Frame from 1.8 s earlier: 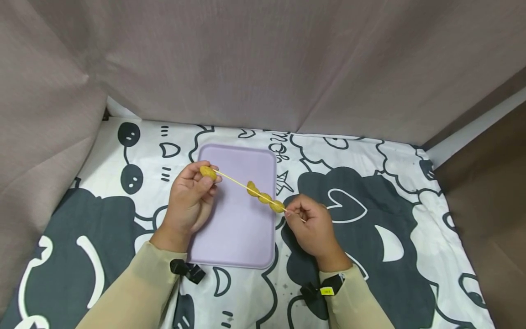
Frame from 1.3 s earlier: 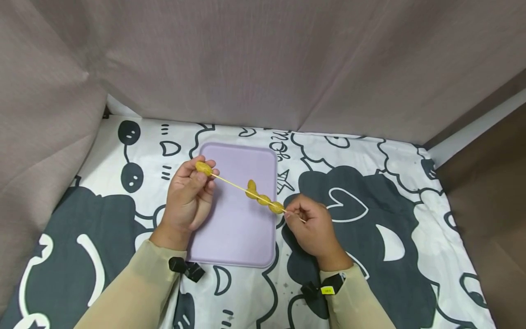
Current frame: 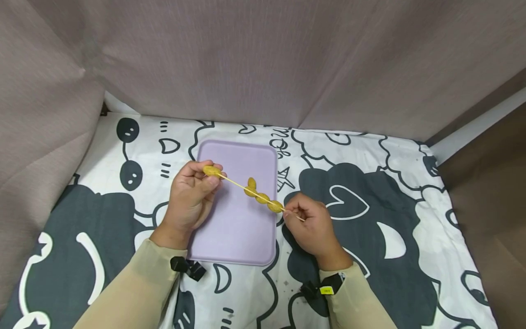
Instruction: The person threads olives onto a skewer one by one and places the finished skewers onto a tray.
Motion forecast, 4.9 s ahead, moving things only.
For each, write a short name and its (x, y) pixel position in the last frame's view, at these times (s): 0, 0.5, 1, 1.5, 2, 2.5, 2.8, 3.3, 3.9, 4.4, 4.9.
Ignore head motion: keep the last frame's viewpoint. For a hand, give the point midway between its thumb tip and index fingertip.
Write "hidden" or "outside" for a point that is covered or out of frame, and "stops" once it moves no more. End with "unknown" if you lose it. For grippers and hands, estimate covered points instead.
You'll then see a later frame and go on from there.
yellow-green olive: (211, 171) (215, 173) (222, 177) (229, 181) (234, 184) (235, 180) (239, 178) (241, 176) (241, 177) (242, 179) (246, 179)
yellow-green olive: (251, 184) (251, 184) (251, 184) (251, 184) (251, 184) (251, 184) (251, 184) (251, 184) (254, 192) (239, 183) (221, 173)
left hand: (224, 172) (228, 174) (235, 180) (241, 184) (246, 186) (247, 182) (251, 181) (261, 191) (262, 196) (255, 187) (235, 173)
right hand: (295, 213) (295, 212) (294, 213) (294, 214) (294, 213) (294, 210) (297, 209) (298, 208) (298, 208) (301, 209) (305, 208)

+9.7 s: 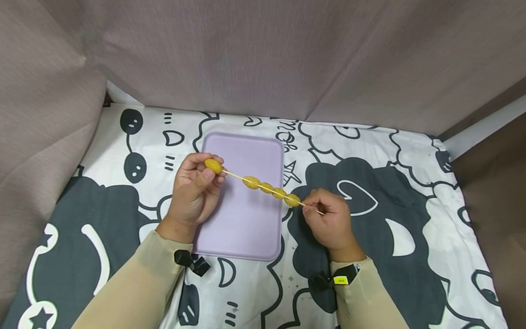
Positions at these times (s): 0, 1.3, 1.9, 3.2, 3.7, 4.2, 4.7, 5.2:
wooden skewer with olives: (271, 191) (271, 190) (269, 191) (268, 192) (267, 192) (260, 190) (253, 192) (253, 200)
yellow-green olive: (251, 183) (250, 182) (249, 183) (248, 184) (247, 184) (240, 180) (237, 176) (241, 175)
yellow-green olive: (214, 166) (218, 168) (223, 172) (229, 175) (230, 174) (224, 169) (225, 163) (234, 161)
left hand: (221, 165) (227, 168) (232, 170) (240, 175) (241, 175) (234, 167) (234, 161) (242, 162)
right hand: (314, 206) (314, 206) (313, 208) (311, 208) (311, 208) (300, 209) (288, 220) (276, 227)

